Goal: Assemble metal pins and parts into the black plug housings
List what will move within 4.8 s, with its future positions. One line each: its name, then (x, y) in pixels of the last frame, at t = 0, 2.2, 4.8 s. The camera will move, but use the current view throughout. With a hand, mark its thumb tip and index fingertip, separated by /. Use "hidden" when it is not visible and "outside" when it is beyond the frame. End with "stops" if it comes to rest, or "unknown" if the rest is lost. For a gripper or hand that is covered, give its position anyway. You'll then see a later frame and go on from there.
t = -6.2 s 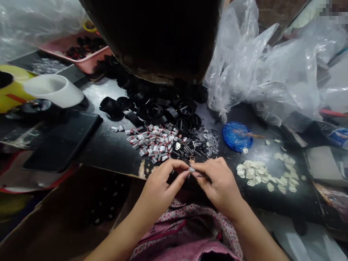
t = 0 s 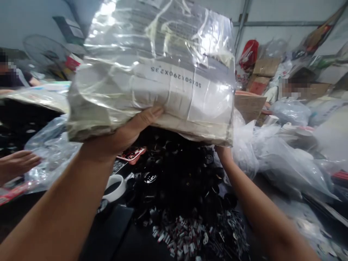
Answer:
worn cardboard box: (155, 74) (185, 76) (188, 144)
right hand: (211, 137)/(213, 133) (213, 92)/(213, 93) outside/(286, 251)

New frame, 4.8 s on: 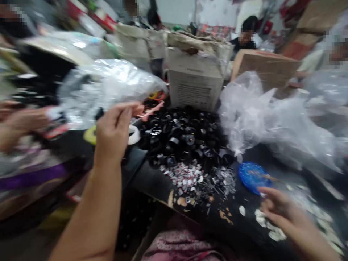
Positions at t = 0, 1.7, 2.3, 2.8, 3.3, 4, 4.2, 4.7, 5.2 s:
round black plug housing: hidden (205, 210) (176, 189) (181, 186) (193, 188) (206, 210) (207, 211) (201, 185) (206, 190)
small round metal part: hidden hidden hidden hidden hidden (226, 216) (228, 217) (230, 209) (233, 201)
right hand: (264, 207)/(261, 192) (210, 211)/(206, 205) (196, 191)/(196, 187) (198, 189)/(197, 189) (211, 193)/(209, 193) (219, 216)/(215, 212) (219, 214)/(216, 209) (222, 192)/(222, 194) (223, 194)/(219, 193)

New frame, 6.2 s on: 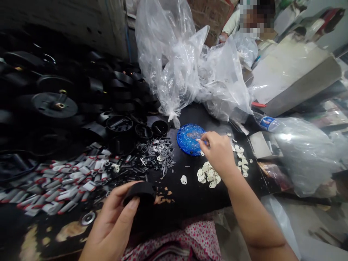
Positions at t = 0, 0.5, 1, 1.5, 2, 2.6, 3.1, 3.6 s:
round black plug housing: (134, 196) (140, 194) (146, 192) (142, 205) (128, 240) (91, 224) (107, 214) (119, 211)
small grey insert with spring: (198, 141) (194, 144) (159, 180) (156, 198) hidden hidden hidden hidden
small round metal part: (193, 166) (210, 149) (185, 176) (182, 194) (163, 214) (158, 207) (155, 202) (163, 208)
thin metal pin: hidden hidden hidden hidden hidden (139, 190) (136, 201) (135, 208)
right hand: (200, 140)/(201, 141) (196, 145)/(199, 149) (164, 178)/(168, 182) (157, 207)/(155, 199) (131, 238)/(139, 241) (141, 194)/(138, 197) (136, 204)/(137, 201) (138, 210)/(132, 212)

